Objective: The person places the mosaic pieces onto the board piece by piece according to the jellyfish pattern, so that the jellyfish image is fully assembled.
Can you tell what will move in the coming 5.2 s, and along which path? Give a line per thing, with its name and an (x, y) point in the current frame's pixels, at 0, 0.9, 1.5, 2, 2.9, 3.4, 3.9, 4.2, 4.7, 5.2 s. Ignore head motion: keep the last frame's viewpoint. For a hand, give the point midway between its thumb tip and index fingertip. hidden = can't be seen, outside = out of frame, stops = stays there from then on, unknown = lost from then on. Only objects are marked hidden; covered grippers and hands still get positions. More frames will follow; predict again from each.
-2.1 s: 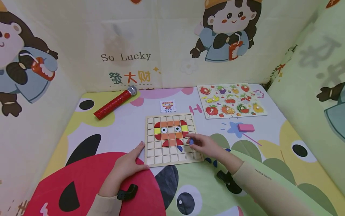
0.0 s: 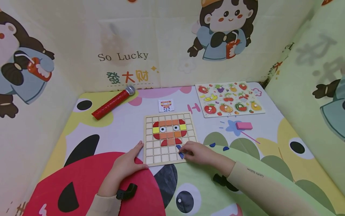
blue semicircle mosaic piece: (212, 145) (212, 145) (212, 144) (210, 144) (210, 142) (198, 139) (175, 144) (173, 146) stops
right hand: (181, 157) (184, 155) (213, 146) (211, 145) (210, 145) (196, 143) (173, 147) (171, 149) stops

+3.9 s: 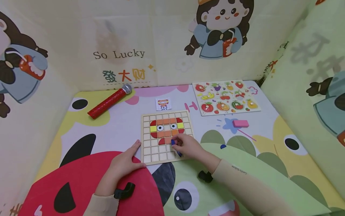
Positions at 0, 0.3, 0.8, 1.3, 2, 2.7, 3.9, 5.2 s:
blue semicircle mosaic piece: (223, 146) (223, 146) (223, 146) (223, 146) (223, 146) (224, 147) (207, 135) (177, 144)
right hand: (171, 146) (169, 148) (169, 150) (168, 150) (191, 141) (224, 148) (205, 137) (174, 149)

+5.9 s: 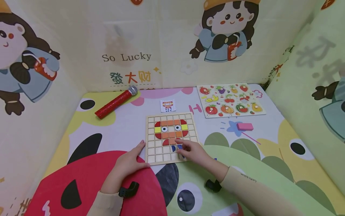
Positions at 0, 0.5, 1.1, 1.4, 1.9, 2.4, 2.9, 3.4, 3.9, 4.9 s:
blue semicircle mosaic piece: (180, 147) (180, 149) (177, 151) (177, 152) (177, 159) (178, 158) (177, 160) (177, 155) (177, 152) (178, 152)
right hand: (175, 148) (175, 152) (174, 154) (173, 155) (177, 156) (176, 161) (176, 162) (173, 159) (174, 156) (174, 156)

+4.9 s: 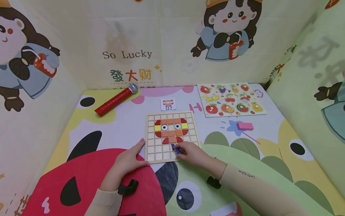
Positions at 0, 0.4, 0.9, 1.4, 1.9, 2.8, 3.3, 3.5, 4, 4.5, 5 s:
blue semicircle mosaic piece: hidden hidden hidden hidden (207, 157) (209, 154) (210, 148) (210, 147) (209, 146) (204, 146) (186, 145)
right hand: (174, 155) (173, 157) (173, 157) (185, 150) (210, 152) (209, 158) (208, 152) (206, 150) (205, 148) (200, 148) (182, 147)

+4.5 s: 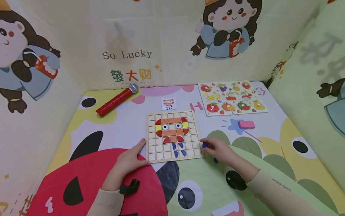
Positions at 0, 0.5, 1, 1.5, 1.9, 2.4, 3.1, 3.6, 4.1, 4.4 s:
blue semicircle mosaic piece: (204, 145) (187, 144) (173, 144) (171, 145) (169, 144) (168, 145) stops
right hand: (201, 147) (183, 146) (169, 146) (168, 147) (167, 146) (166, 148) (166, 149) (167, 152) (174, 146) (204, 147)

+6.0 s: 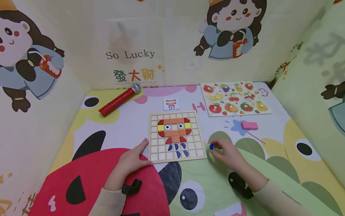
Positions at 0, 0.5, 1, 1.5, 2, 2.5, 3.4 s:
blue semicircle mosaic piece: (212, 146) (201, 144) (195, 144) (185, 145) (176, 147) (170, 153) hidden
right hand: (211, 149) (197, 147) (193, 146) (183, 147) (173, 149) (167, 155) unknown

